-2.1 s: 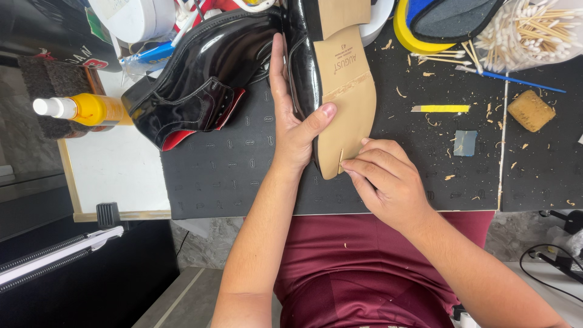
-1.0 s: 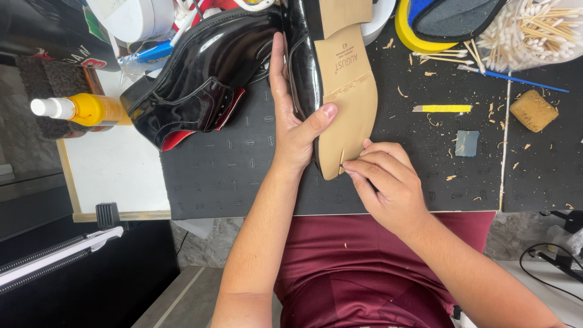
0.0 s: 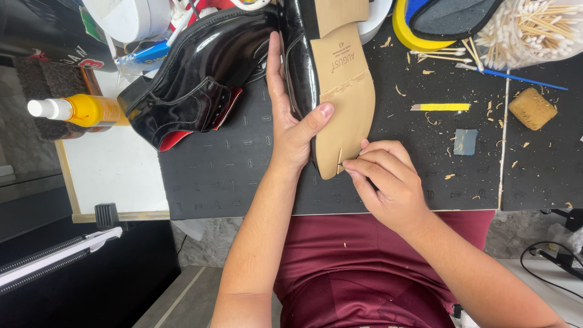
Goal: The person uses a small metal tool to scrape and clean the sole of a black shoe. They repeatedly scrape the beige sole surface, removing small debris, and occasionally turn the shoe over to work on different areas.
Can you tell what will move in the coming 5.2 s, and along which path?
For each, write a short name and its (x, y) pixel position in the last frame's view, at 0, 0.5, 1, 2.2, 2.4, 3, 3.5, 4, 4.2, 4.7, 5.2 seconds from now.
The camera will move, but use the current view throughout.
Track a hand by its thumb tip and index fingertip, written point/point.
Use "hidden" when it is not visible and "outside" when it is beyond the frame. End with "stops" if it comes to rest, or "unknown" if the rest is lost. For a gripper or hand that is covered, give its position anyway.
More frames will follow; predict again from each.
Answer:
small metal scraping tool: (342, 165) (344, 164) (347, 162) (341, 162) (341, 155) (342, 156) (340, 164) (341, 165) (340, 166) (337, 179) (348, 155)
right hand: (347, 168)/(346, 161) (346, 177)/(341, 169) (354, 164)/(354, 159) (349, 163)/(346, 156) (349, 160)/(347, 155) (348, 160)/(347, 153) (347, 167)/(344, 161) (347, 167)/(344, 160) (345, 169)/(345, 163) (343, 182)/(341, 178) (354, 163)/(356, 156)

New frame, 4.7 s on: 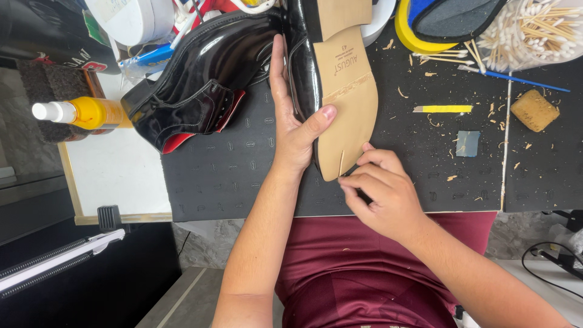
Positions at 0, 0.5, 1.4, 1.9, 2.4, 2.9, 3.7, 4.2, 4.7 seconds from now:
black dress shoe with beige split-toe sole: (341, 82) (345, 84) (345, 83) (345, 81) (346, 82) (344, 81) (334, 90) (259, 155) (253, 166)
small metal scraping tool: (340, 182) (350, 158) (346, 172) (349, 160) (348, 173) (352, 178) (382, 187) (396, 161) (387, 170)
left hand: (334, 110)/(279, 45) (332, 110)/(284, 47) (332, 110)/(283, 47) (335, 110)/(281, 48) (334, 111)/(281, 48) (333, 109)/(280, 47) (315, 124)/(284, 57) (280, 174)/(264, 131) (271, 187)/(258, 139)
right hand: (346, 185)/(344, 181) (357, 166)/(359, 160) (350, 179)/(353, 176) (356, 167)/(358, 162) (352, 181)/(360, 178) (356, 189)/(365, 185) (388, 194)/(394, 188) (406, 162)/(414, 157) (393, 167)/(400, 166)

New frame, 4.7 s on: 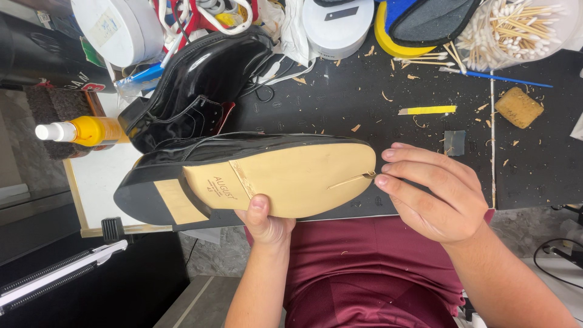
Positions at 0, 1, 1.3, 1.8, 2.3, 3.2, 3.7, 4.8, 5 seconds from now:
black dress shoe with beige split-toe sole: (244, 178) (250, 178) (251, 178) (256, 175) (263, 163) (273, 170) (308, 149) (309, 154) (303, 155)
small metal scraping tool: (370, 176) (369, 174) (371, 171) (362, 158) (359, 146) hidden hidden hidden hidden
left hand: (261, 197)/(250, 151) (264, 193)/(259, 156) (266, 194)/(259, 158) (281, 188)/(257, 159) (280, 170)/(256, 146) (243, 200)/(273, 162) (297, 250)/(266, 206) (300, 203)/(265, 198) (283, 198)/(239, 188)
right hand: (377, 173)/(381, 172) (378, 175)/(380, 173) (378, 175)/(377, 170) (374, 166)/(370, 159) (373, 154)/(369, 148) (340, 194)/(352, 170) (377, 150)/(394, 110) (394, 130)/(400, 125) (387, 138)/(393, 136)

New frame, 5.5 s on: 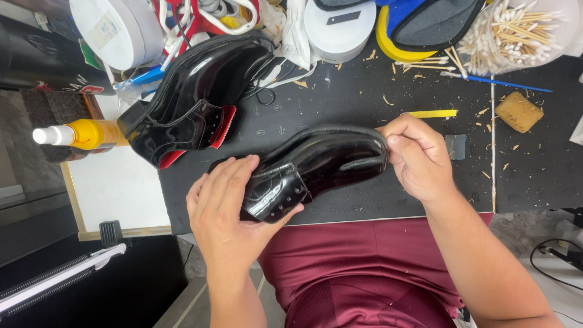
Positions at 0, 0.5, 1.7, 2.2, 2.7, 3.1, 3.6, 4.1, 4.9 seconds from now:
black dress shoe with beige split-toe sole: (299, 173) (294, 167) (288, 163) (296, 181) (304, 177) (305, 176) (292, 167) (284, 171) (275, 156)
small metal scraping tool: hidden hidden hidden hidden hidden hidden (381, 141) (374, 141) (364, 141)
left hand: (300, 203)/(253, 161) (268, 191)/(250, 154) (275, 192)/(277, 184) (299, 221)/(275, 202) (320, 198)/(294, 143) (319, 206)/(295, 145) (323, 200)/(269, 130) (290, 214)/(256, 141) (292, 186)/(234, 133)
right hand: (391, 140)/(387, 144) (373, 159)/(385, 148) (377, 132)/(371, 115) (369, 160)/(363, 121) (348, 169)/(352, 119) (374, 135)/(369, 113) (384, 156)/(386, 140) (380, 150)/(383, 144) (373, 152)/(378, 139)

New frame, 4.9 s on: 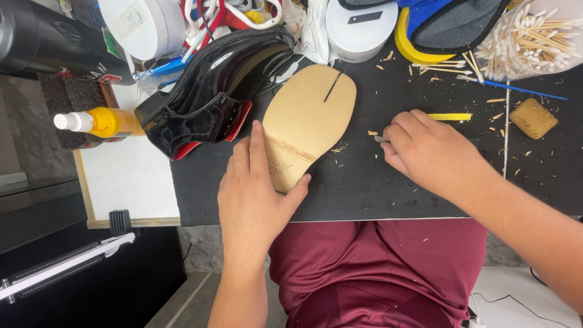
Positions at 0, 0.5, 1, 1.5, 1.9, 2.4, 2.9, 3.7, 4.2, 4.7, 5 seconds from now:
black dress shoe with beige split-toe sole: (291, 149) (292, 147) (293, 145) (293, 146) (294, 160) (304, 146) (303, 145) (321, 155) stops
small metal scraping tool: (379, 139) (382, 138) (381, 136) (394, 143) (404, 149) (396, 128) (347, 115) (387, 95) (381, 93) stops
left hand: (306, 180)/(252, 122) (308, 179)/(254, 121) (311, 179)/(255, 120) (311, 181)/(254, 123) (295, 194)/(275, 121) (307, 181)/(287, 116) (311, 184)/(282, 121) (316, 175)/(285, 131) (313, 167)/(282, 125) (310, 164)/(282, 124) (311, 163)/(283, 124)
right hand: (387, 151)/(393, 138) (388, 149)/(396, 141) (389, 146)/(397, 140) (386, 151)/(394, 143) (408, 157)/(416, 149) (402, 133)/(405, 124) (353, 119)/(354, 108) (391, 102)/(392, 90) (386, 100)/(385, 88) stops

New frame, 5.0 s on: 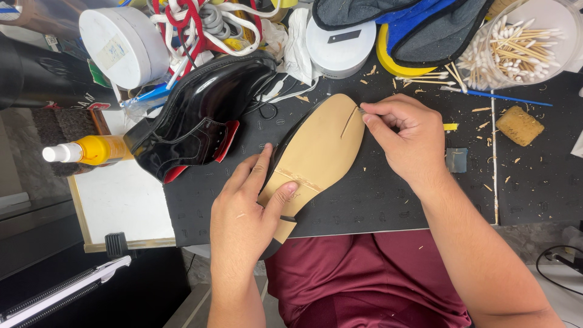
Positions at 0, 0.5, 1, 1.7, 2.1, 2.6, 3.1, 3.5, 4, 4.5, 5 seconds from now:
black dress shoe with beige split-toe sole: (303, 172) (304, 172) (303, 171) (300, 171) (299, 170) (298, 166) (310, 164) (308, 161) (309, 166) (320, 175) (319, 176)
small metal scraping tool: (360, 109) (361, 112) (361, 112) (367, 108) (365, 105) (382, 103) (378, 113) hidden hidden hidden hidden
left hand: (297, 184)/(268, 146) (299, 182)/(270, 145) (299, 182)/(269, 144) (296, 181)/(268, 143) (292, 178)/(265, 144) (280, 179)/(274, 145) (293, 189)/(279, 153) (293, 185)/(279, 152) (297, 183)/(283, 155) (310, 184)/(291, 163) (313, 180)/(289, 163)
right hand: (366, 117)/(363, 105) (367, 120)/(364, 109) (368, 121)/(364, 111) (374, 113)/(371, 105) (372, 108)/(370, 100) (389, 101)/(391, 93) (385, 106)/(387, 99) (381, 109)/(384, 101) (380, 110)/(383, 101) (382, 110)/(384, 103) (376, 121)/(375, 112)

